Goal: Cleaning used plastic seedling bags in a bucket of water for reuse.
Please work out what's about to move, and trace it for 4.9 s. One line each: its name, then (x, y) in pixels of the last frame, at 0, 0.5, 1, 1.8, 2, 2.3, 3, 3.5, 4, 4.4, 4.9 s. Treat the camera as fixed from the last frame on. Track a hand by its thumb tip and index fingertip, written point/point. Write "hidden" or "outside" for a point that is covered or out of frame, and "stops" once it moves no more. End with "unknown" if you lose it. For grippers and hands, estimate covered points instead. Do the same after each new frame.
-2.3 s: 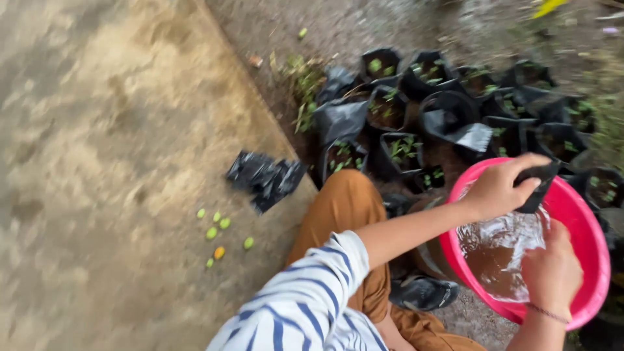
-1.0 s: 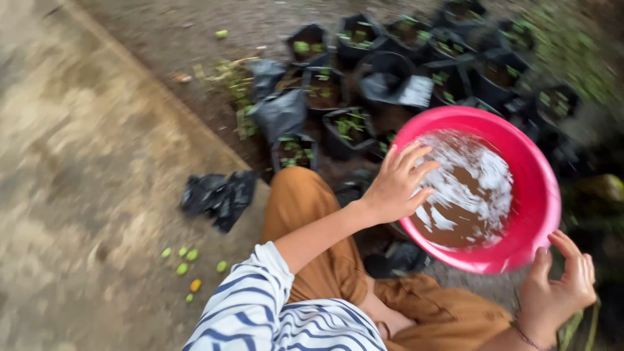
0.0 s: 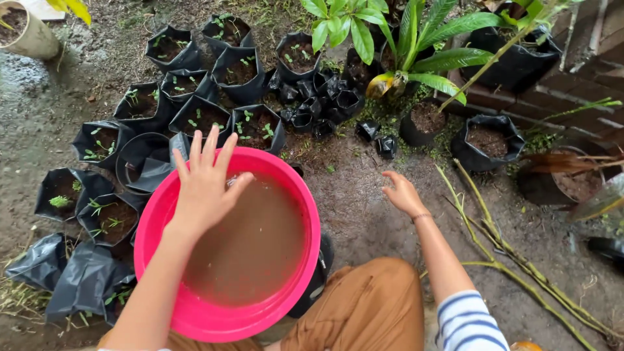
black plastic seedling bag: (368, 130) (368, 130) (368, 130) (363, 130) (363, 115) (334, 113) (258, 178) (266, 184) (260, 172) (265, 175) (270, 166)
small black plastic seedling bag: (386, 146) (386, 146) (376, 145) (361, 144) (362, 141) (338, 149) hidden hidden hidden hidden hidden
left hand: (250, 177)/(234, 137) (258, 176)/(247, 143) (263, 179)/(253, 144) (267, 178)/(257, 144) (268, 175)/(258, 142) (261, 159)/(258, 138) (265, 183)/(254, 169) (258, 192)/(261, 171) (261, 170)/(258, 162) (266, 166)/(265, 155) (265, 148)/(264, 142)
right hand: (383, 189)/(382, 173) (373, 157)/(376, 149) (377, 141)/(378, 130) (371, 150)/(369, 134) (370, 143)/(371, 122) (353, 150)/(349, 126) (272, 203)/(270, 192) (274, 195)/(266, 169) (283, 183)/(282, 176) (281, 182)/(277, 174) (283, 172)/(279, 161)

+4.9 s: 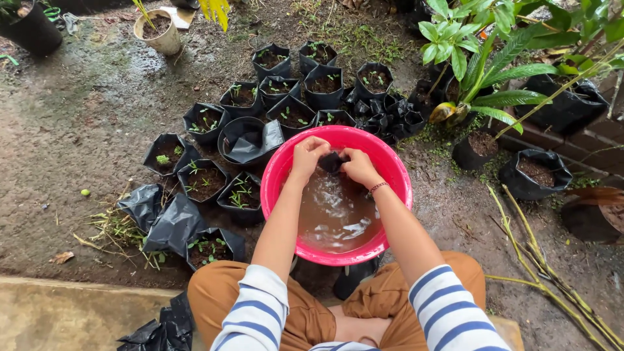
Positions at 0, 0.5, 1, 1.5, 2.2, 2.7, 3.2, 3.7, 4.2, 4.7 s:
black plastic seedling bag: (331, 162) (335, 178) (332, 178) (328, 172) (333, 170) (327, 174) (332, 179) (338, 165) (338, 171) (339, 171)
left hand: (330, 146)/(330, 141) (327, 178)/(325, 174) (325, 166)/(324, 167) (318, 168)/(316, 156) (336, 168)/(334, 169) (324, 164)/(327, 165) (326, 174)/(324, 172) (338, 169)/(331, 157) (333, 170)/(340, 163) (337, 182)/(336, 178)
right hand: (340, 169)/(336, 160) (343, 181)/(346, 179) (340, 172)/(341, 175) (335, 176)/(329, 163) (332, 166)/(332, 158) (331, 167)/(334, 165) (341, 176)/(340, 167) (353, 171)/(352, 166) (343, 169)/(339, 171) (345, 174)/(340, 175)

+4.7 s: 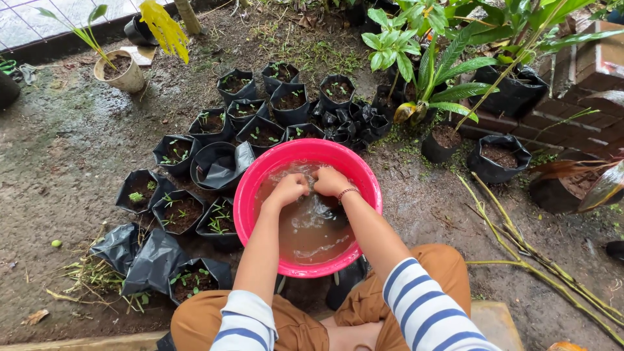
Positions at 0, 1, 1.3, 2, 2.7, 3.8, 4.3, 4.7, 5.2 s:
left hand: (309, 194)/(309, 190) (309, 178)/(304, 178) (306, 174)/(302, 173) (300, 178)/(295, 179) (297, 172)/(295, 171) (302, 182)/(297, 176) (299, 187)/(299, 176) (303, 190)/(297, 179) (294, 184)/(292, 175)
right hand: (316, 185)/(312, 187) (322, 175)/(324, 182) (319, 173)/(321, 178) (304, 175)/(306, 177) (308, 178)/(308, 181) (312, 168)/(315, 169) (305, 175)/(311, 167) (307, 170)/(312, 168) (314, 170)/(313, 172)

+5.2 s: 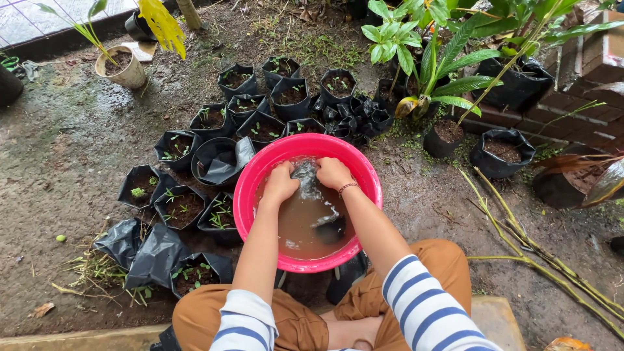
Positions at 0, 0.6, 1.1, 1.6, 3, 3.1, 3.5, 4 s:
left hand: (296, 180)/(294, 171) (302, 184)/(298, 178) (293, 175)/(294, 172) (297, 171)/(299, 171) (303, 178)/(303, 181) (303, 181)/(302, 182) (296, 168)/(295, 172) (297, 180)/(297, 176)

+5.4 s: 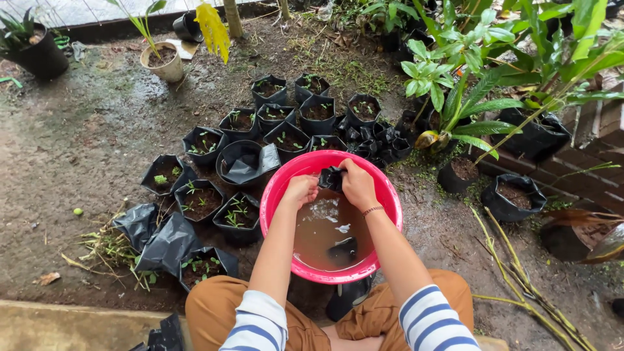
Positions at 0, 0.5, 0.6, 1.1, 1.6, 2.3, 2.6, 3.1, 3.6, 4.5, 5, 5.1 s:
black plastic seedling bag: (331, 179) (330, 178) (330, 178) (330, 201) (328, 188) (321, 192) (321, 186) (319, 172) (316, 195) (322, 188) (335, 195) (337, 197)
left hand: (319, 181)/(318, 179) (317, 178)/(315, 172) (318, 179)/(316, 171) (321, 199)/(321, 197) (316, 185)/(317, 181) (312, 188)/(307, 181) (320, 172)/(318, 178) (321, 174)/(318, 176) (311, 188)/(305, 198) (315, 200)/(310, 191) (321, 198)/(320, 191) (323, 203)/(321, 197)
right hand: (345, 173)/(340, 168) (347, 176)/(342, 171) (347, 178)/(340, 172) (341, 204)/(334, 199) (339, 192)/(332, 183) (333, 195)/(324, 187) (331, 184)/(320, 178) (321, 167)/(321, 177) (325, 200)/(325, 189) (337, 201)/(339, 195) (344, 219)/(346, 200) (345, 217)/(347, 199)

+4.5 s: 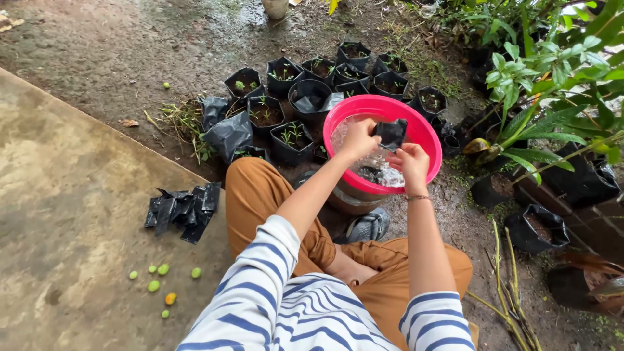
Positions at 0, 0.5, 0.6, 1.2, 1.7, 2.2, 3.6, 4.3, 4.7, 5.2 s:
black plastic seedling bag: (390, 134) (404, 138) (404, 142) (360, 114) (164, 227) stops
small black plastic seedling bag: (371, 175) (371, 175) (371, 175) (371, 175) (371, 175) (375, 199) (402, 175) (398, 168) (385, 162) (387, 155)
left hand: (381, 140)/(379, 131) (392, 134)/(393, 129) (390, 141)/(390, 135) (347, 125)/(345, 119) (164, 222)/(148, 227) (287, 155)/(287, 149) (390, 196)/(396, 196) (398, 172)/(395, 166) (375, 165)/(375, 164) (383, 155)/(388, 156)
right hand: (399, 149)/(402, 146) (397, 168)/(407, 151) (398, 167)/(408, 152) (396, 156)/(402, 142) (390, 160)/(391, 150) (375, 206)/(373, 200) (406, 174)/(409, 174) (404, 177)/(405, 166) (391, 171)/(389, 170) (394, 157)/(388, 159)

